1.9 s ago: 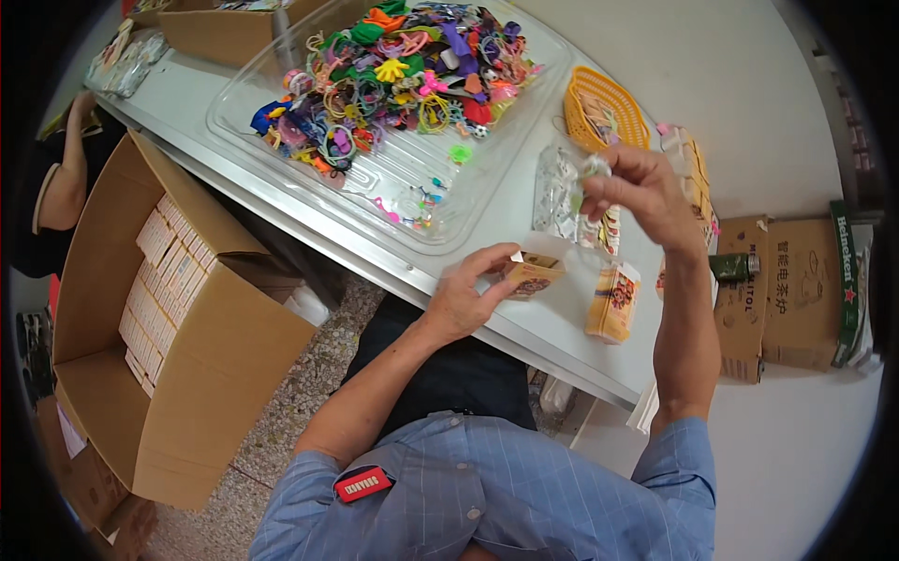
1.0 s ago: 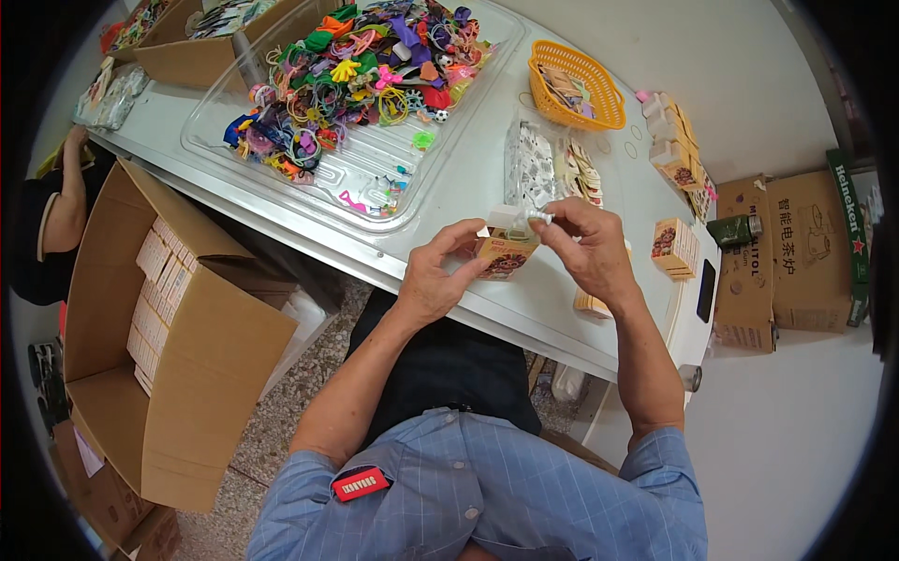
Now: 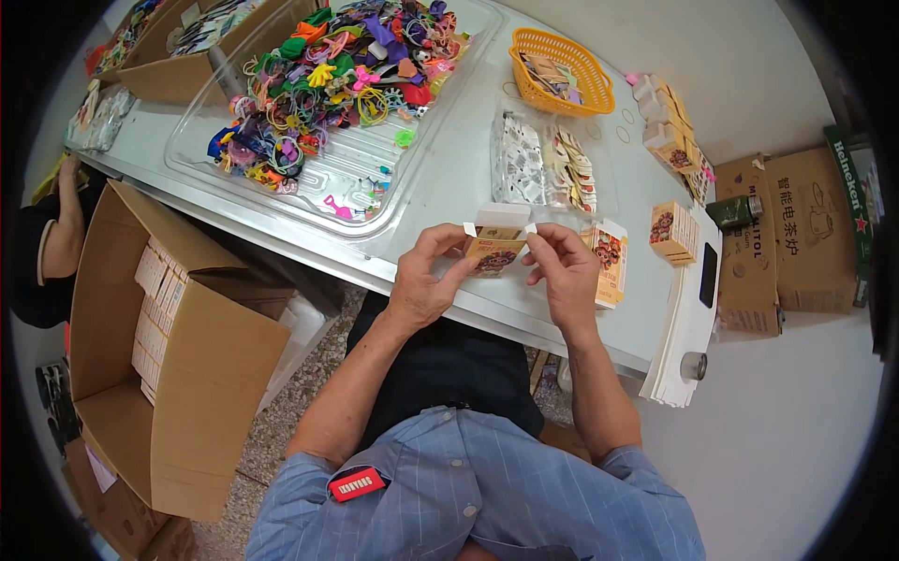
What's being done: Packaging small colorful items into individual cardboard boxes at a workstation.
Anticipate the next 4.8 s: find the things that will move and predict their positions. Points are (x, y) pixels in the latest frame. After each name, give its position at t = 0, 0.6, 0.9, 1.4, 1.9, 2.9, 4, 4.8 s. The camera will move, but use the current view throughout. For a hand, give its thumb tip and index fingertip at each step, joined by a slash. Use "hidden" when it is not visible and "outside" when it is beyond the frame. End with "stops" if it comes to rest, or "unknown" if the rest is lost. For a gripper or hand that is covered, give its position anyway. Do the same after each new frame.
small orange printed carton: (496, 247) (502, 250) (493, 257) (485, 278) (486, 280) (486, 282) (489, 279) (664, 209)
left hand: (472, 263)/(462, 228) (479, 262)/(485, 243) (476, 256)/(480, 237) (474, 263)/(483, 248) (476, 268)/(487, 252) (483, 260)/(490, 252) (481, 270)/(492, 255) (467, 251)/(466, 232)
right hand: (533, 241)/(529, 231) (519, 258)/(517, 240) (523, 250)/(522, 226) (508, 283)/(506, 263) (511, 276)/(507, 258) (517, 270)/(509, 257) (502, 274)/(498, 254) (666, 212)/(675, 215)

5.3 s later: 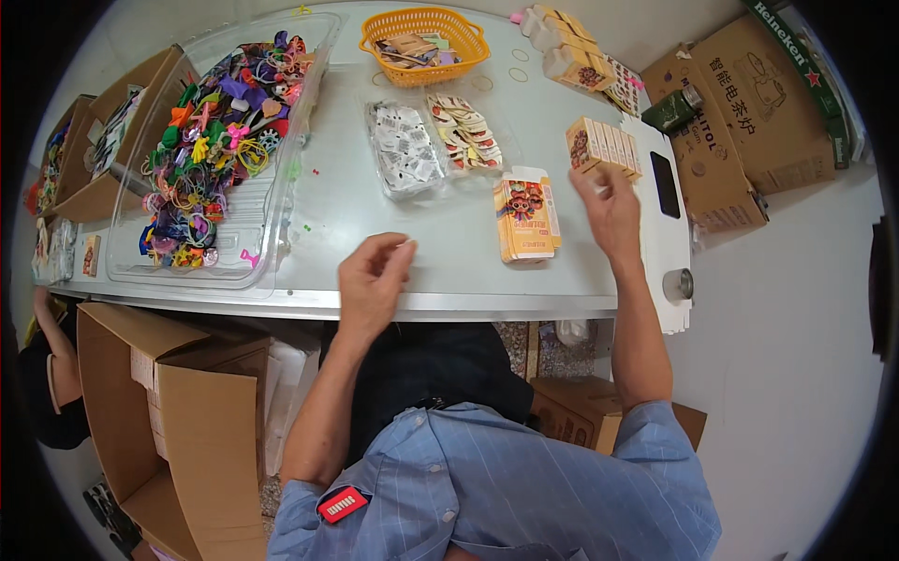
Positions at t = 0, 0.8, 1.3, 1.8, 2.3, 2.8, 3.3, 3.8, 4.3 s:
small orange printed carton: (527, 215) (481, 284) (394, 350) (391, 379) (394, 392) (392, 403) (391, 406) (379, 391) (367, 381)
left hand: (413, 249)/(409, 241) (475, 316)/(478, 236) (397, 342)/(351, 308) (379, 374)/(368, 356) (377, 383)/(372, 369) (377, 395)/(373, 385) (383, 407)/(378, 395) (349, 402)/(329, 365) (349, 391)/(315, 347)
right hand: (576, 177)/(593, 174) (515, 271)/(513, 272) (411, 355)/(407, 357) (407, 372)/(400, 352) (404, 375)/(399, 357) (401, 386)/(393, 379) (405, 397)/(396, 387) (408, 410)/(394, 404) (413, 412)/(402, 376)

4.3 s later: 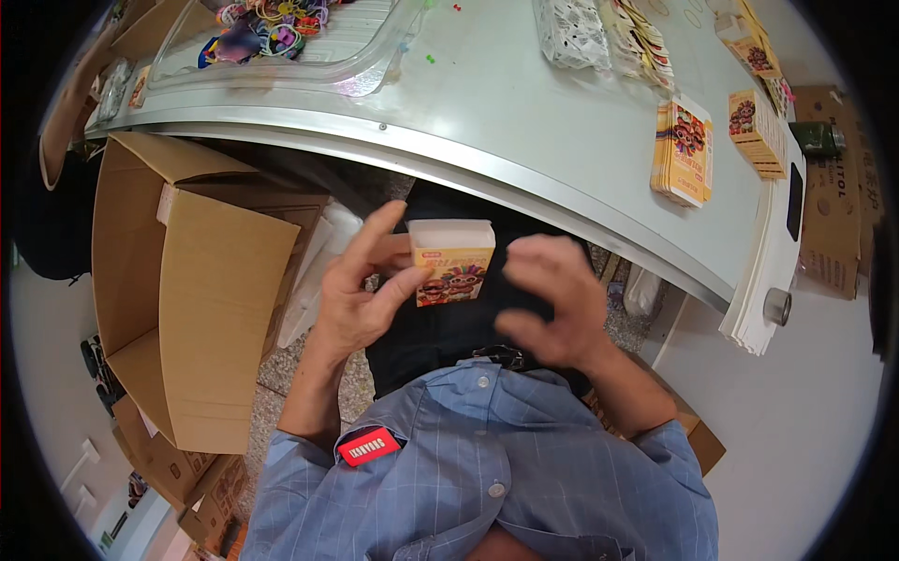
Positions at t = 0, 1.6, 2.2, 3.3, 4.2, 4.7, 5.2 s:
small orange printed carton: (451, 266) (533, 90) (519, 97) (519, 93) (524, 105) stops
brown card packet: hidden hidden hidden outside (540, 44) (526, 78) hidden
left hand: (418, 274)/(394, 203) (498, 125)/(475, 61) (496, 126)/(478, 70) (497, 115)/(475, 57) (501, 116)/(487, 57) stops
right hand: (494, 327)/(501, 275) (644, 11)/(647, 1) outside outside (590, 50)/(576, 18) (652, 2)/outside (572, 21)/(576, 9)

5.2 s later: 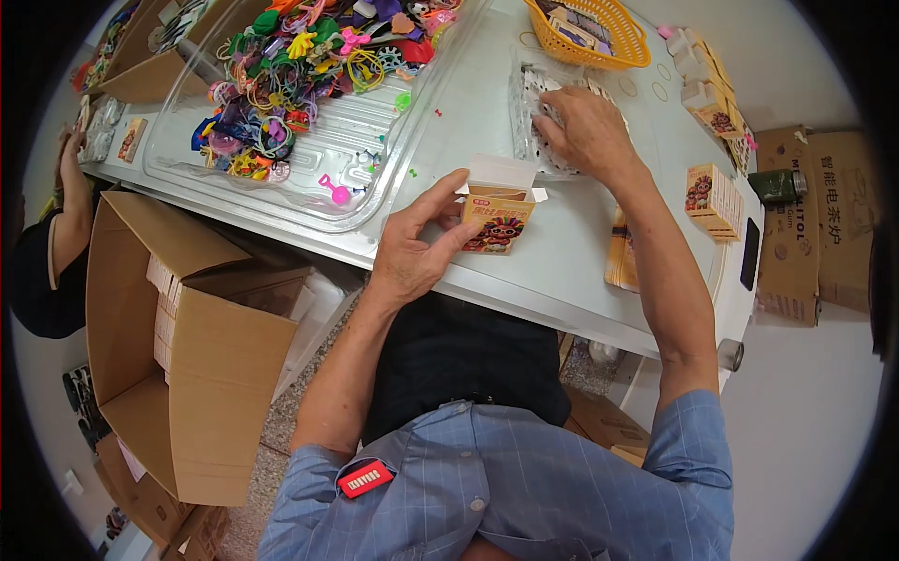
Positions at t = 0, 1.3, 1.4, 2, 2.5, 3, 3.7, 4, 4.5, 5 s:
small yellow packet: hidden hidden hidden hidden (601, 86) (569, 129) hidden hidden hidden hidden
pink plastic toy: (353, 41) (353, 41) (353, 41) (353, 41) (353, 41) (353, 41) (353, 41) (368, 39) outside (574, 57)
yellow-green hair tie: (364, 69) (364, 69) (364, 69) (364, 69) (364, 69) (364, 69) (364, 69) (364, 69) (419, 73) (519, 95)
left hand: (476, 230)/(461, 171) (478, 231)/(465, 172) (478, 233)/(467, 173) (479, 232)/(468, 172) (479, 231)/(465, 170) (479, 232)/(466, 171) (487, 233)/(481, 178) (495, 235)/(494, 184) (491, 231)/(487, 178) (482, 228)/(472, 174)
right hand: (545, 119)/(549, 104) (546, 185)/(537, 176) (538, 192)/(530, 184) (616, 101)/(615, 85) (617, 91)/(618, 81) (600, 132)/(590, 130) (430, 43)/(428, 26) (377, 47)/(383, 26) (396, 9)/(414, 18) (569, 80)/(554, 74)

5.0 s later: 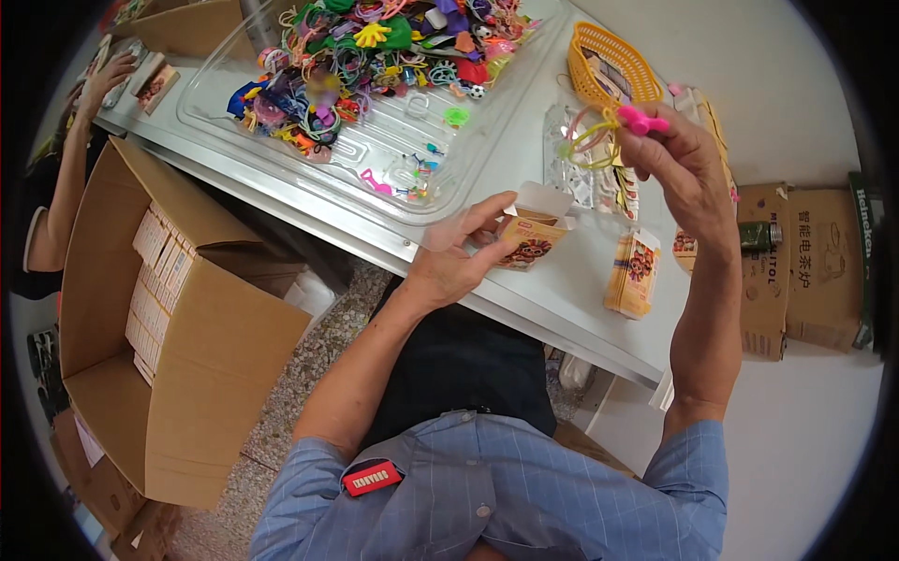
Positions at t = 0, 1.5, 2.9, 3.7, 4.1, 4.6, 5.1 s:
pink plastic toy: (642, 122) (511, 107) stops
orange hair tie: (601, 144) (503, 187) hidden hidden hidden hidden hidden
left hand: (511, 247)/(509, 196) (514, 261)/(517, 208) (504, 263)/(504, 211) (505, 260)/(515, 211) (502, 254)/(512, 215) (500, 251)/(523, 223) (493, 257)/(515, 226)
right hand: (628, 136)/(613, 127) (540, 168)/(540, 137) (549, 248)/(551, 238) (565, 253)/(572, 240) (545, 251)/(561, 230) (547, 253)/(554, 238) (545, 237)/(542, 222)

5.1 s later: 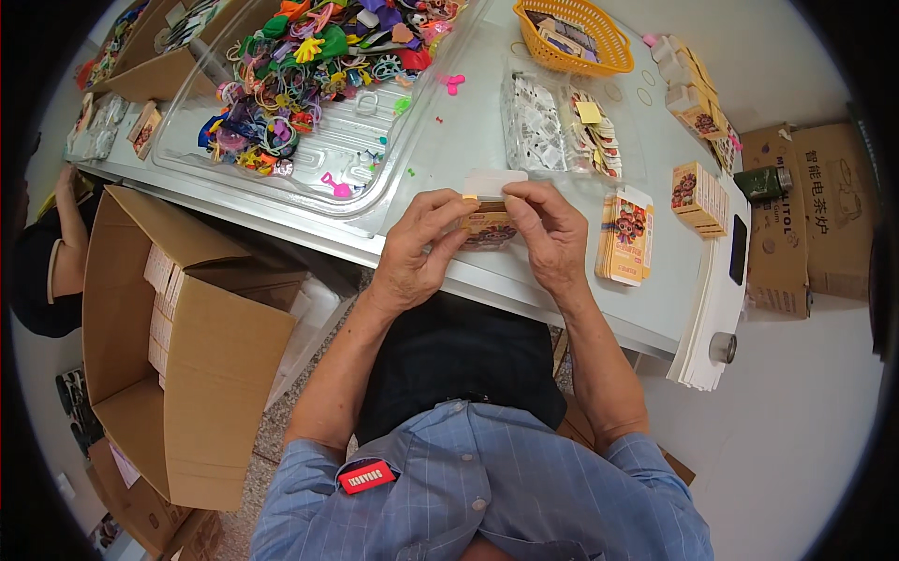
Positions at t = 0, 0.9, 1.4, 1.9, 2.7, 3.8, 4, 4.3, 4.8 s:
small orange printed carton: (489, 220) (498, 250) (494, 255) (492, 254) (492, 257) (676, 179) stops
left hand: (459, 236)/(471, 201) (479, 242)/(486, 218) (483, 241)/(498, 217) (486, 234)/(494, 221) (487, 251)/(496, 232) (467, 219)/(464, 203) (469, 217)/(465, 201) (466, 217)/(463, 203) (498, 228)/(491, 219)
right hand: (509, 208)/(505, 193) (526, 233)/(516, 213) (521, 255)/(515, 236) (522, 245)/(517, 232) (510, 263)/(512, 237) (681, 172)/(696, 159) (679, 157)/(697, 145) (616, 122)/(628, 103) (648, 175)/(668, 161)

